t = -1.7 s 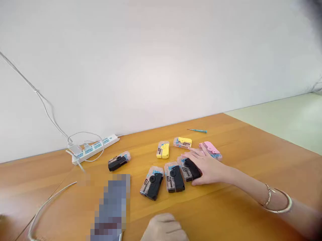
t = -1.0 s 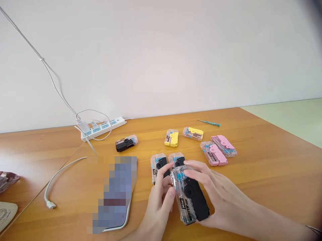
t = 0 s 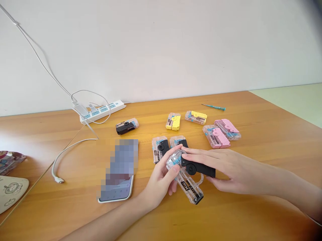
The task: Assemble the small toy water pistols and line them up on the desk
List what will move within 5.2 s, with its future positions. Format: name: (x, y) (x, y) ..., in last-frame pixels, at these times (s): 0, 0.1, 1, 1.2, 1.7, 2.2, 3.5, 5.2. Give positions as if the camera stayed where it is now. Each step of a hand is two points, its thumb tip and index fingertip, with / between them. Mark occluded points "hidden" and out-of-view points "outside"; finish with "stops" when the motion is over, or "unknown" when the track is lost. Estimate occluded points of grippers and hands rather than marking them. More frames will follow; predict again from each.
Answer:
clear water pistol body: (185, 179) (184, 182) (182, 201) (182, 198) (188, 202) (196, 192) (179, 219) (179, 219)
black water pistol grip: (198, 168) (198, 166) (197, 177) (195, 173) (197, 173) (201, 165) (219, 175) (219, 178)
left hand: (180, 161)/(179, 147) (180, 163)/(180, 149) (185, 172)/(191, 164) (183, 169)/(189, 162) (184, 172)/(188, 164) (182, 167)/(181, 160) (133, 191)/(145, 182) outside
right hand: (214, 172)/(182, 159) (214, 170)/(184, 161) (198, 172)/(187, 167) (199, 168)/(187, 165) (202, 167)/(189, 164) (204, 162)/(192, 159) (226, 161)/(217, 147) (222, 184)/(210, 169)

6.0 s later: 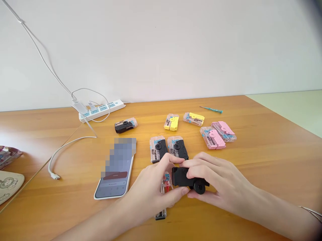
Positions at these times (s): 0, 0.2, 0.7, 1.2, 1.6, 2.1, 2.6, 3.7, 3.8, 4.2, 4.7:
black water pistol grip: (190, 179) (187, 173) (187, 186) (185, 177) (192, 172) (192, 180) (190, 174) (176, 157) (175, 156) (171, 152) (167, 153)
left hand: (182, 186)/(184, 167) (178, 179)/(177, 166) (191, 198)/(194, 187) (184, 180)/(186, 167) (183, 182)/(184, 162) (187, 180)/(185, 178) (184, 177)/(181, 183) (173, 169)/(171, 181) (171, 166)/(169, 179) (168, 159)/(169, 174) (168, 159)/(166, 172)
right hand: (188, 188)/(191, 183) (191, 178)/(194, 178) (205, 189)/(197, 195) (190, 182)/(188, 158) (199, 170)/(193, 158) (200, 173)/(203, 190) (190, 178)/(197, 177) (186, 167)/(190, 172) (186, 166)/(188, 173) (179, 162)/(180, 165) (174, 156)/(174, 159)

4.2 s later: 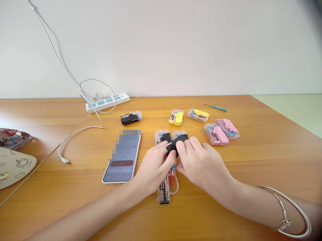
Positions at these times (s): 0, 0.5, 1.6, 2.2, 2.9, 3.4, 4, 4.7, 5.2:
black water pistol grip: (177, 143) (173, 144) (183, 162) (179, 158) (178, 158) (175, 156) (178, 161) (181, 163) (186, 156)
small round black cap: hidden hidden hidden hidden (185, 152) (190, 167) (189, 166) (190, 161) hidden
left hand: (175, 149)/(174, 163) (174, 149)/(172, 161) (174, 159)/(183, 171) (180, 159)/(180, 165) (179, 159)/(179, 168) (176, 154)/(177, 163) (179, 160)/(177, 168) (182, 164)/(179, 174) (184, 164)/(188, 158)
right hand: (184, 153)/(184, 156) (180, 147)/(180, 150) (196, 158)/(185, 156) (191, 153)/(190, 155) (195, 149)/(193, 156) (195, 165)/(191, 168) (192, 162)/(194, 164) (191, 161)/(192, 167) (194, 155)/(194, 155)

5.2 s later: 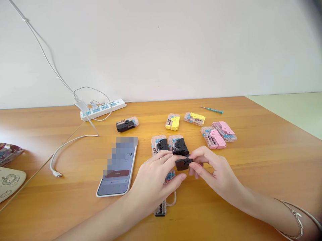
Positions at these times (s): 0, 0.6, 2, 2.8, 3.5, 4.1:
black water pistol grip: (183, 163) (181, 154) (184, 162) (187, 167) (188, 168) (192, 171)
left hand: (181, 173)/(185, 166) (179, 160)/(188, 161) (182, 171)/(176, 186) (179, 177)/(172, 187) (182, 181)/(176, 179) (179, 198)/(177, 162)
right hand: (191, 162)/(191, 163) (194, 164)/(187, 169) (191, 175)/(189, 182) (190, 178)/(188, 184) (188, 178)/(186, 165) (187, 185)/(185, 170)

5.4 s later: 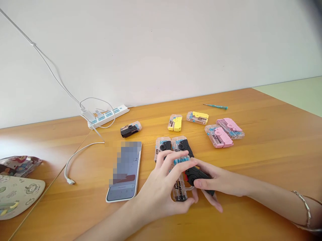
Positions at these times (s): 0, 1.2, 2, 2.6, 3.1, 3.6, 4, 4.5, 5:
clear water pistol body: (180, 179) (179, 179) (176, 185) (177, 186) (180, 182) (182, 183) (181, 179) (186, 180) (195, 140)
black water pistol grip: (199, 179) (198, 178) (195, 185) (195, 187) (199, 181) (196, 186) (194, 180) (202, 184) (203, 140)
left hand: (187, 191)/(196, 164) (180, 171)/(179, 160) (177, 173)/(179, 164) (179, 173)/(180, 162) (178, 173)/(178, 153) (185, 184)/(176, 153) (183, 178)/(174, 152) (182, 174)/(181, 158) (183, 193)/(191, 195)
right hand: (191, 181)/(182, 171) (190, 178)/(184, 174) (189, 184)/(181, 181) (188, 183)/(184, 179) (193, 170)/(186, 171) (194, 174)/(181, 162) (188, 185)/(183, 153) (198, 193)/(182, 157) (200, 153)/(192, 132)

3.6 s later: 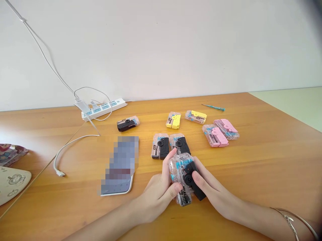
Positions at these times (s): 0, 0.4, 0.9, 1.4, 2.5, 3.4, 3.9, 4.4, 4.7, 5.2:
clear water pistol body: (180, 177) (179, 173) (186, 174) (193, 138) (192, 136) stops
black water pistol grip: (194, 181) (192, 175) (201, 178) (201, 139) stops
clear water pistol body: (174, 141) (174, 141) (174, 141) (174, 141) (177, 151) (172, 183) (171, 191) (177, 184) (175, 190) (187, 211)
black water pistol grip: (183, 145) (183, 145) (183, 145) (183, 145) (185, 151) (191, 168) (189, 173) (192, 167) (205, 145) (197, 167)
left hand: (182, 180)/(174, 150) (181, 173)/(172, 148) (179, 170)/(178, 154) (178, 188)/(186, 190) (179, 171)/(171, 177) (179, 177)/(181, 160) (180, 177)/(184, 173) (180, 181)/(183, 162) (178, 182)/(181, 165) (190, 205)/(191, 183)
right hand: (191, 170)/(178, 158) (184, 181)/(180, 149) (193, 188)/(181, 153) (196, 151)/(189, 131) (185, 166)/(176, 144) (194, 175)/(175, 157) (188, 173)/(188, 167) (195, 169)/(188, 159) (205, 143)/(198, 141) (194, 165)/(193, 161)

